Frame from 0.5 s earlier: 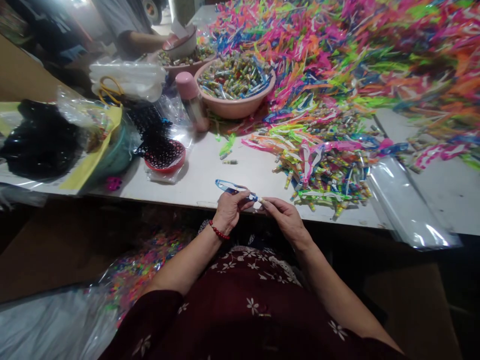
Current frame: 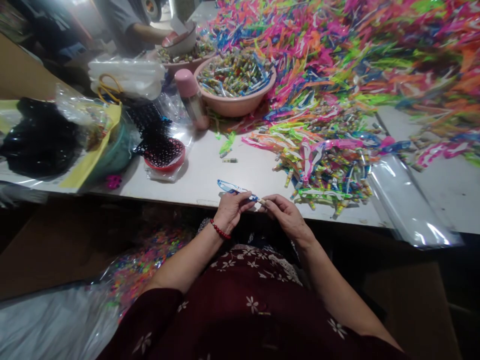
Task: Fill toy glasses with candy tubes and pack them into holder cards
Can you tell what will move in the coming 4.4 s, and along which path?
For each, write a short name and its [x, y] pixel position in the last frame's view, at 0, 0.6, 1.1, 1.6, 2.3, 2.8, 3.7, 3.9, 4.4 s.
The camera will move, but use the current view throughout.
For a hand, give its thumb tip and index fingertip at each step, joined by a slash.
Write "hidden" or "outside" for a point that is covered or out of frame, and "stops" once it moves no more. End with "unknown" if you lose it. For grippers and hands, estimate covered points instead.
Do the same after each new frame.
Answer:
blue toy glasses: [235, 191] [236, 191] [235, 187] [327, 119] hidden hidden hidden hidden hidden
green toy glasses: [227, 145] [227, 145] [227, 145] [227, 145] [215, 136] [229, 175] [242, 206] [243, 208] [245, 212]
small candy tube: [230, 160] [230, 160] [230, 160] [230, 160] [239, 159] [253, 182] [268, 190] [269, 193] [271, 200]
left hand: [252, 192]/[245, 192] [257, 191]/[248, 193] [255, 187]/[249, 192] [237, 169]/[236, 170] [223, 139]/[220, 138] [233, 160]/[233, 162] [254, 199]/[260, 194] [256, 203]/[264, 198] [258, 207]/[267, 206]
right hand: [265, 201]/[261, 202] [262, 202]/[255, 201] [260, 203]/[253, 202] [330, 146]/[336, 137] [245, 163]/[242, 163] [251, 185]/[246, 175] [269, 193]/[265, 188] [271, 196]/[266, 190] [275, 203]/[270, 198]

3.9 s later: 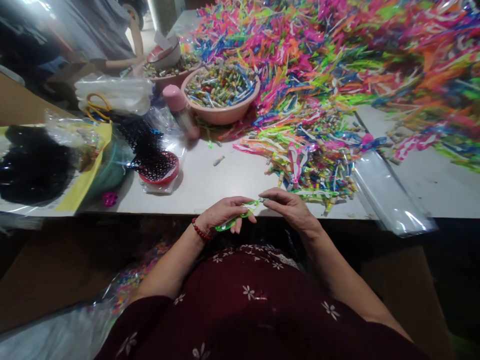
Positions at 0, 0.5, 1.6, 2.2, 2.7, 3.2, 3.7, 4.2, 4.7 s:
green toy glasses: [239, 215] [241, 219] [259, 222] [281, 167] hidden hidden hidden hidden hidden
green toy glasses: hidden hidden hidden hidden hidden hidden [220, 153] [223, 177] [230, 188]
small candy tube: [219, 160] [219, 160] [219, 160] [219, 160] [237, 167] [241, 172] [245, 177] [250, 182] [252, 196]
left hand: [250, 210]/[258, 204] [252, 214]/[261, 212] [265, 225]/[251, 225] [231, 169]/[234, 178] [234, 169]/[233, 172] [218, 146]/[221, 144] [222, 159]/[219, 160] [229, 166]/[220, 169] [244, 183]/[233, 188]
right hand: [264, 202]/[259, 196] [268, 209]/[263, 204] [265, 226]/[261, 222] [303, 180]/[296, 178] [263, 172]/[256, 161] [248, 196]/[244, 187] [251, 188]/[244, 183] [250, 185]/[245, 179] [245, 201]/[245, 193]

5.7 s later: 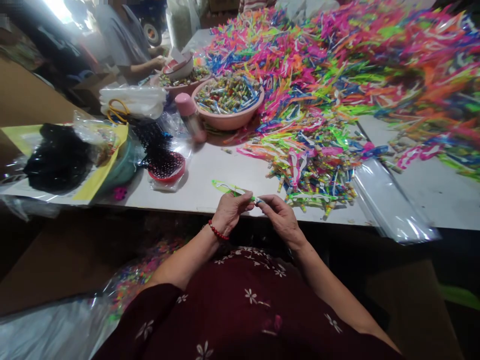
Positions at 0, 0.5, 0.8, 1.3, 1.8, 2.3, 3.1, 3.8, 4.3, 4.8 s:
green toy glasses: [232, 190] [234, 192] [233, 192] [292, 160] hidden hidden hidden hidden hidden hidden
orange toy glasses: hidden hidden hidden hidden hidden hidden [228, 159] [222, 176] [229, 179] [232, 180]
left hand: [255, 192]/[250, 192] [258, 195]/[252, 196] [258, 194]/[253, 196] [244, 180]/[244, 182] [228, 151]/[231, 153] [233, 151]/[235, 152] [226, 165]/[226, 164] [232, 172]/[225, 174] [245, 183]/[241, 183] [248, 184]/[244, 185]
right hand: [260, 203]/[257, 200] [260, 204]/[259, 203] [259, 205]/[257, 206] [293, 175]/[294, 173] [298, 157]/[299, 149] [244, 172]/[235, 167] [244, 175]/[240, 176] [248, 189]/[243, 183] [253, 194]/[252, 191] [257, 193]/[256, 191]

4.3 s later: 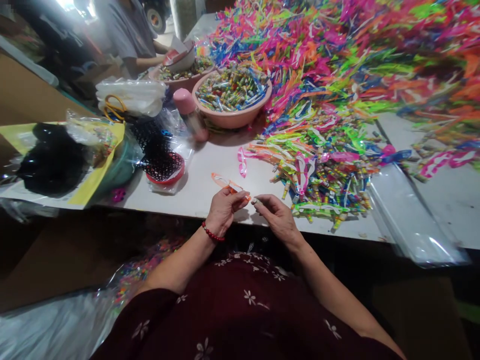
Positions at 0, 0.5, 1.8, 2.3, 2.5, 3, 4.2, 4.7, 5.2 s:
orange toy glasses: [229, 186] [233, 187] [236, 187] [266, 145] hidden hidden hidden hidden hidden
pink toy glasses: [242, 162] [242, 162] [242, 162] [244, 154] [241, 158] [224, 179] [226, 182] [231, 184] [230, 184]
small candy tube: hidden hidden hidden hidden hidden [245, 151] [254, 192] [255, 196] [252, 197]
left hand: [246, 191]/[242, 190] [249, 192]/[246, 192] [257, 193]/[253, 193] [245, 158]/[239, 156] [235, 168]/[235, 167] [228, 172]/[221, 169] [241, 185]/[234, 188] [246, 187]/[241, 189] [248, 188]/[243, 190]
right hand: [255, 204]/[254, 199] [259, 204]/[258, 200] [262, 202]/[258, 198] [281, 148]/[279, 145] [253, 153]/[251, 152] [249, 149]/[249, 150] [251, 195]/[251, 185] [253, 200]/[254, 196] [253, 201]/[250, 199]

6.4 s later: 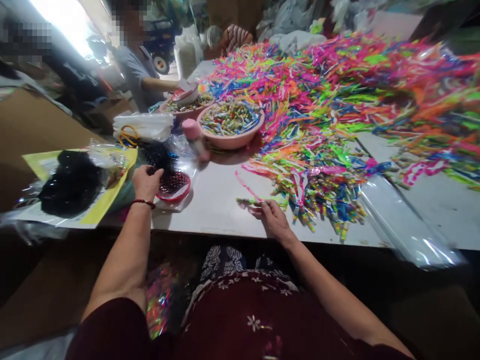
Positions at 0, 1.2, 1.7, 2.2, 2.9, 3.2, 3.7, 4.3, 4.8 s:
pink toy glasses: [246, 186] [241, 186] [237, 182] [234, 180] [224, 184] [224, 182] [222, 183] [223, 181] [226, 179]
green toy glasses with candy tube: [249, 203] [265, 196] [265, 196] [265, 196] [253, 188] [248, 185] [255, 195] [249, 190] [235, 186]
black perforated holder card: [156, 160] [237, 223] [242, 216] stops
left hand: [161, 171]/[153, 171] [230, 227]/[223, 225] [247, 228]/[243, 218] [249, 225]/[242, 214] [247, 222]/[243, 211] [246, 221]/[243, 210] [238, 219]/[239, 215] [234, 217]/[235, 212] [235, 215]/[238, 209]
right hand: [260, 202]/[259, 205] [245, 210]/[247, 207] [236, 198]/[237, 198] [237, 198]/[237, 198] [240, 192]/[239, 185] [251, 185]/[248, 184] [247, 221]/[234, 217] [241, 209]/[240, 207] [236, 199]/[237, 199]

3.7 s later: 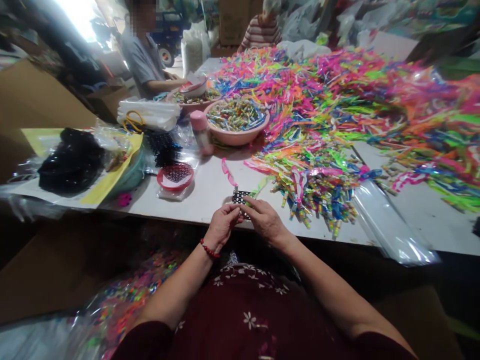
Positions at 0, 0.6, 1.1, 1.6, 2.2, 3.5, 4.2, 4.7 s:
green toy glasses with candy tube: [259, 188] [253, 184] [239, 180] [233, 181] [233, 182] [229, 178] stops
pink toy glasses with candy tube: hidden hidden hidden [301, 181] [291, 174] [232, 185] [234, 183] [234, 182]
blue toy glasses with candy tube: hidden hidden hidden hidden hidden hidden [304, 188] [256, 183]
right hand: [250, 212]/[237, 207] [245, 200]/[243, 199] [238, 192]/[239, 192] [254, 198]/[255, 190] [289, 196]/[290, 191] [240, 198]/[238, 197] [298, 205]/[303, 200] [245, 198]/[246, 197]

